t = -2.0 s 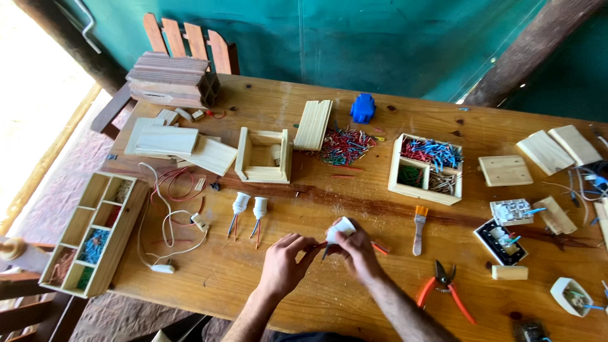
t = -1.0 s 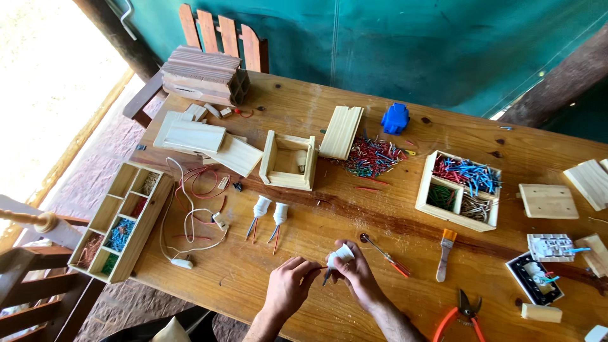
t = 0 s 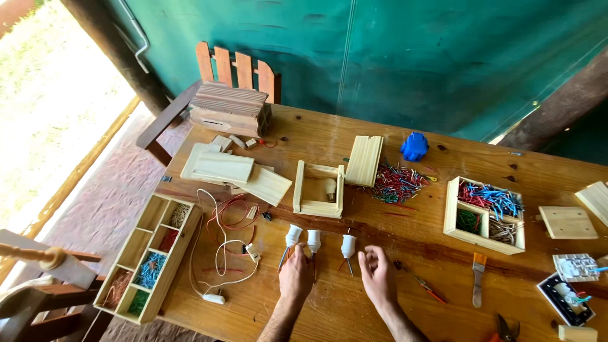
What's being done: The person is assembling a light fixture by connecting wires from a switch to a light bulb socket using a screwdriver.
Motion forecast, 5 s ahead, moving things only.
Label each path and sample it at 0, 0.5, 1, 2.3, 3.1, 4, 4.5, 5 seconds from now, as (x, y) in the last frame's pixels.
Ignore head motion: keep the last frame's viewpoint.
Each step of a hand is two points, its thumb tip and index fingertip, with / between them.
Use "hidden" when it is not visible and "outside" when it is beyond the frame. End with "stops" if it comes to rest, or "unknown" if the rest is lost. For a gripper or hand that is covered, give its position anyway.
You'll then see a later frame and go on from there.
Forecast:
white bulb socket with red and blue wires: (313, 241) (327, 250) (333, 254) (325, 263) (314, 258) (322, 243) stops
left hand: (311, 259)/(307, 248) (320, 272)/(321, 256) (319, 273)/(324, 258) (325, 288)/(320, 248) (313, 282)/(312, 249) (315, 254)/(319, 230) (297, 239)/(289, 224) (299, 244)/(290, 228)
right hand: (358, 257)/(362, 253) (323, 276)/(323, 269) (326, 280)/(326, 276) (331, 294)/(330, 287) (328, 288)/(327, 284) (374, 279)/(372, 279) stops

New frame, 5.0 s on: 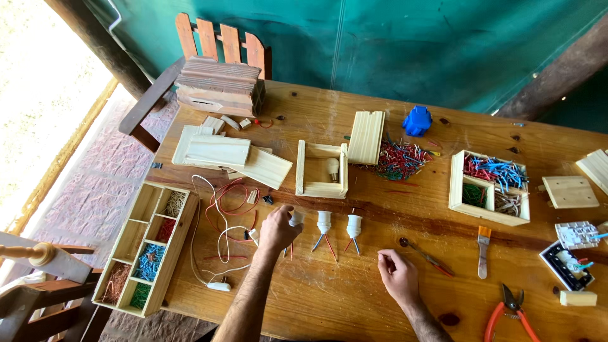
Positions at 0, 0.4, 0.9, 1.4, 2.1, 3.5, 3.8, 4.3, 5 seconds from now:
left hand: (302, 226)/(291, 211) (298, 230)/(287, 213) (300, 232)/(288, 217) (301, 231)/(288, 216) (303, 227)/(291, 215) (297, 234)/(293, 223) (300, 236)/(297, 227) (299, 239)/(296, 230) (308, 246)/(306, 239)
right hand: (380, 258)/(378, 258) (347, 228)/(369, 224) (364, 222)/(364, 217) (353, 230)/(363, 218) (356, 207)/(355, 204) (362, 209)/(364, 205) (360, 204)/(362, 203) (358, 206)/(356, 203) (361, 199)/(358, 197)

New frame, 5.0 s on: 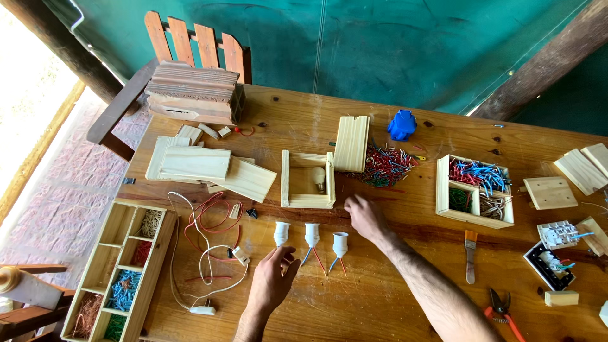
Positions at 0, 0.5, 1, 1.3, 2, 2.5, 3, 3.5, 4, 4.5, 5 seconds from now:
white bulb socket with red and blue wires: (281, 233) (281, 233) (281, 233) (281, 233) (281, 233) (281, 233) (281, 233) (282, 233) (280, 240) (289, 248) (305, 251)
left hand: (297, 263)/(295, 256) (316, 253)/(315, 247) (320, 253)/(319, 246) (318, 254)/(318, 248) (318, 256)/(318, 252) (314, 250)/(314, 245) (275, 242)/(265, 225) (288, 239)/(273, 225) (291, 247)/(284, 235) (301, 254)/(289, 243) (313, 260)/(304, 242)
right hand: (349, 208)/(346, 205) (383, 169)/(380, 168) (377, 166)/(381, 166) (352, 191)/(354, 183) (357, 183)/(361, 180) (385, 194)/(385, 189) (349, 237)/(349, 228) (336, 235)/(333, 231) (296, 272)/(296, 258) (309, 277)/(308, 270) (317, 277)/(316, 265)

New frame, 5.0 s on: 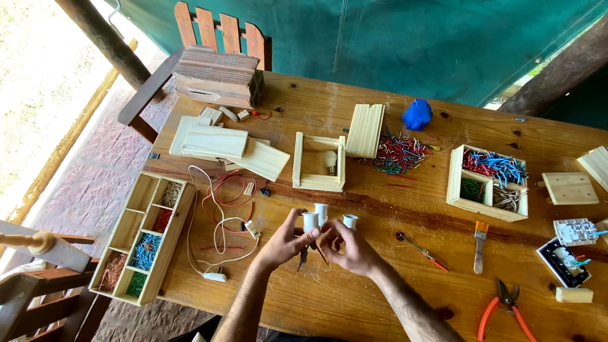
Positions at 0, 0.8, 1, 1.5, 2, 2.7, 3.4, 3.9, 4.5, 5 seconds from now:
white bulb socket with red and blue wires: (310, 223) (339, 223) (337, 224) (338, 222) (341, 220) (342, 217) (320, 216) (295, 213) stops
left hand: (317, 232)/(310, 216) (320, 243)/(326, 236) (322, 244)/(327, 242) (322, 246)/(325, 242) (317, 247)/(316, 242) (325, 248)/(326, 246) (314, 232)/(311, 221) (303, 223)/(297, 202) (304, 223)/(293, 198) (299, 223)/(293, 208)
right hand: (320, 249)/(320, 237) (336, 218)/(330, 218) (334, 216)/(331, 222) (332, 213)/(334, 223) (336, 212)/(338, 223) (340, 211)/(346, 223) (313, 209)/(320, 218) (308, 210)/(317, 210) (377, 225)/(375, 231) (379, 236)/(377, 240)

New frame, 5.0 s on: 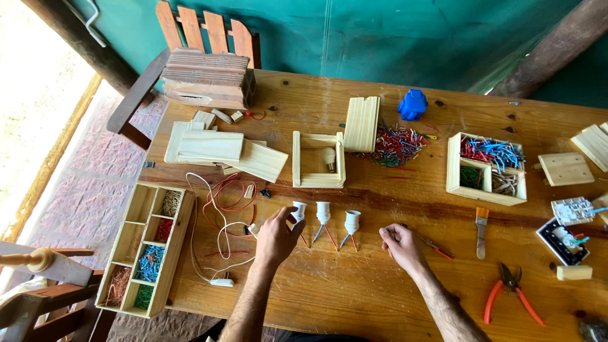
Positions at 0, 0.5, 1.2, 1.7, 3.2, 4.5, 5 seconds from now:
white cord with switch and plug: (225, 231) (225, 231) (225, 231) (225, 231) (225, 231) (183, 261) (185, 258)
left hand: (302, 223)/(296, 209) (338, 249)/(339, 249) (419, 298)/(426, 281) (423, 305)/(414, 307) (208, 281)/(206, 279) (115, 285)/(124, 273) (34, 244)/(50, 235)
right hand: (382, 230)/(380, 234) (401, 255)/(401, 261) (443, 294)/(442, 296) (427, 292)/(429, 300) (245, 262)/(238, 259) (221, 297)/(220, 283) (253, 291)/(247, 284)

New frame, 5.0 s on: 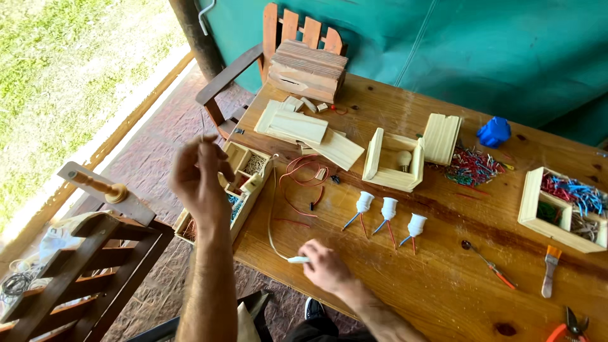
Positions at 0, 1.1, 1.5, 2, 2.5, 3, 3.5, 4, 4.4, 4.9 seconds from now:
white cord with switch and plug: (273, 207) (399, 276) (415, 295) (426, 277) (424, 282) (419, 280) (399, 277) (392, 273) stops
left hand: (208, 145)/(219, 142) (304, 154)/(304, 153) (295, 164)/(294, 165) (357, 210)/(354, 210) (350, 235)/(351, 237) (339, 241)/(338, 237) (325, 232)/(319, 225) (312, 224)/(303, 226) (291, 217)/(285, 217) (315, 199)/(309, 201)
right hand: (307, 263)/(303, 255) outside outside (557, 311)/(571, 300) (528, 277)/(536, 262) (475, 265)/(480, 249) (414, 233)/(411, 226) (397, 161)/(386, 160) (401, 167)/(399, 171) (408, 168)/(407, 152)

